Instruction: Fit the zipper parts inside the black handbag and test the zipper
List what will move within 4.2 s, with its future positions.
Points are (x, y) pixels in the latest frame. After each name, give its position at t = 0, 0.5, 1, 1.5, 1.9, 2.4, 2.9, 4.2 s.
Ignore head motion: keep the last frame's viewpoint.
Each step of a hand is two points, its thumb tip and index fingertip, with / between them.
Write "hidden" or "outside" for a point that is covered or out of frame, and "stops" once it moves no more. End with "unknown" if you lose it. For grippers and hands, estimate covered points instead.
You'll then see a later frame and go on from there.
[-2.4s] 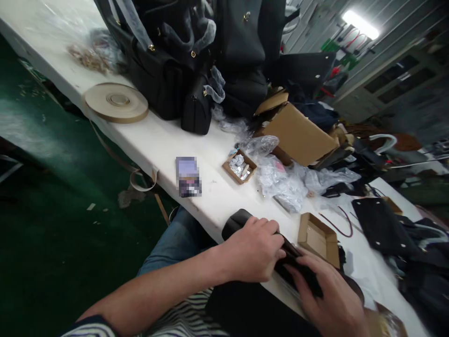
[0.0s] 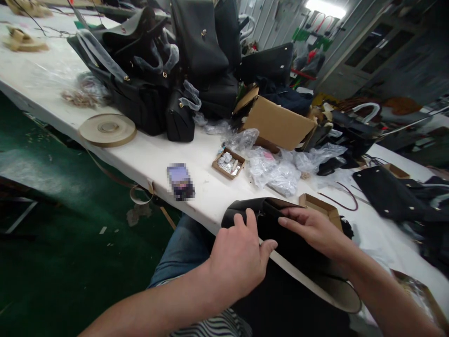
black handbag with gold zipper: (284, 276) (282, 273) (283, 277) (280, 280) (275, 281) (269, 281) (271, 283) (270, 293)
left hand: (271, 239)/(250, 210) (258, 228)/(247, 205) (254, 220)/(250, 223) (249, 220)/(246, 222) (246, 225)/(243, 230) (242, 211)/(240, 222) (253, 211)/(247, 222) (253, 227)/(244, 229)
right hand: (274, 221)/(269, 220) (261, 215)/(259, 217) (269, 221)/(263, 218) (264, 225)/(259, 223) (260, 235)/(261, 239) (268, 227)/(266, 231) (274, 231)/(269, 230) (263, 231)/(262, 231)

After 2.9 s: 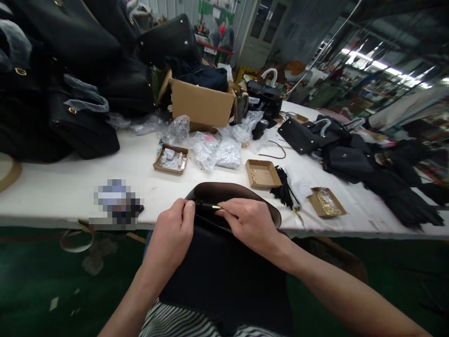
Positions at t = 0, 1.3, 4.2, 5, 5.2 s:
black handbag with gold zipper: (224, 258) (228, 266) (238, 245) (225, 246) (226, 247)
left hand: (193, 203)/(193, 215) (199, 217)/(194, 223) (203, 214)/(204, 204) (199, 223)/(203, 221) (199, 223)/(202, 220)
right hand: (218, 210)/(216, 211) (210, 216)/(211, 215) (261, 181)/(254, 180) (257, 172)/(257, 174) unknown

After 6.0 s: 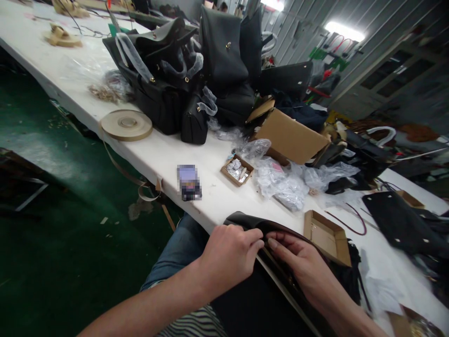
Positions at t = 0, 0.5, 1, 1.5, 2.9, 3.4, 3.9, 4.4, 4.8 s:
black handbag with gold zipper: (270, 288) (271, 293) (277, 298) (282, 303) (279, 298) (278, 297) (283, 297) (282, 300) (284, 290)
small metal zipper part: (267, 238) (264, 236) (264, 237) (268, 229) (264, 240) (274, 234) (272, 230) (270, 230) (275, 226)
left hand: (261, 242)/(258, 247) (260, 239)/(259, 240) (259, 240)/(266, 224) (254, 237)/(263, 216) (248, 238)/(267, 218) (245, 241)/(272, 227) (272, 239)/(266, 235) (270, 236)/(270, 236) (269, 234)/(271, 234)
right hand: (269, 241)/(263, 236) (266, 240)/(259, 235) (266, 240)/(259, 239) (271, 234)/(264, 233) (264, 245)/(263, 245) (267, 238)/(261, 233) (273, 233)/(270, 232) (271, 231)/(270, 228) (277, 226)/(270, 221)

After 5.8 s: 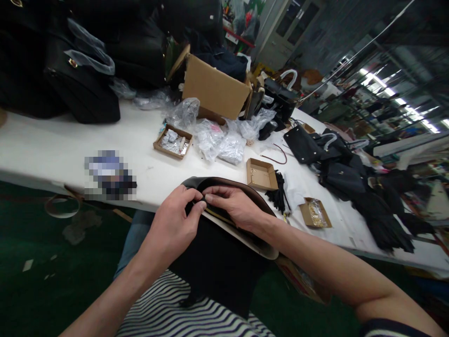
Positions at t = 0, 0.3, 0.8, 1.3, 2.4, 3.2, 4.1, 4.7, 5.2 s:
small metal zipper part: (204, 198) (205, 201) (209, 194) (211, 191) (202, 199) (199, 205) (202, 196) (200, 200) (199, 202)
left hand: (203, 202)/(204, 202) (202, 202)/(204, 203) (202, 204)/(203, 204) (203, 202)/(204, 201) (199, 204)/(202, 206) (198, 205)/(200, 209) (198, 201)/(201, 204) (195, 203)/(198, 207) (193, 204)/(198, 208)
right hand: (205, 198)/(201, 195) (207, 205)/(203, 197) (209, 191)/(210, 201) (211, 190)/(206, 193) (203, 199)/(202, 201) (201, 203)/(200, 205) (203, 195)/(203, 198) (199, 202)/(196, 191) (201, 202)/(200, 202)

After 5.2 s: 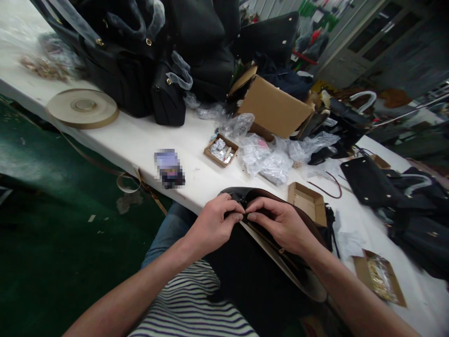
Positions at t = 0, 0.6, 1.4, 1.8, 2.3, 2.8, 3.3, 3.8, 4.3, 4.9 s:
black handbag with gold zipper: (261, 267) (265, 260) (247, 255) (240, 250) (241, 252) (241, 252) (241, 252) (240, 252) (241, 255) (241, 257)
left hand: (239, 214)/(245, 220) (239, 213)/(242, 215) (239, 210)/(248, 209) (237, 210)/(247, 209) (236, 216)/(246, 216) (237, 224)/(243, 219) (235, 226)/(242, 220) (232, 227)/(235, 225) (232, 226)/(237, 223) (234, 229)/(238, 223)
right hand: (247, 214)/(245, 214) (258, 222)/(249, 220) (254, 215)/(243, 216) (252, 217)/(241, 216) (253, 224)/(240, 216) (253, 219)/(241, 217) (249, 217)/(241, 213) (249, 221)/(242, 218) (251, 227)/(242, 219) (253, 230)/(242, 224)

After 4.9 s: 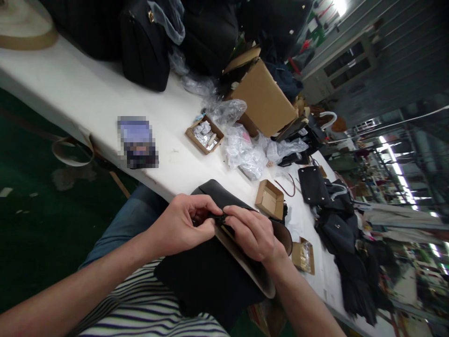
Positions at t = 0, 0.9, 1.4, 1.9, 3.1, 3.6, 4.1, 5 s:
black handbag with gold zipper: (219, 257) (221, 255) (220, 262) (215, 261) (216, 254) (216, 249) (216, 247) (220, 251)
left hand: (215, 227)/(220, 220) (218, 212)/(226, 209) (217, 219)/(226, 215) (219, 204)/(227, 206) (224, 195)/(229, 195) (229, 189)/(233, 190) stops
right hand: (235, 228)/(224, 221) (234, 214)/(224, 208) (233, 217)/(223, 214) (237, 216)/(226, 210) (236, 198)/(236, 198) (236, 196)/(231, 194) (231, 193)/(231, 188) (234, 191)/(231, 189)

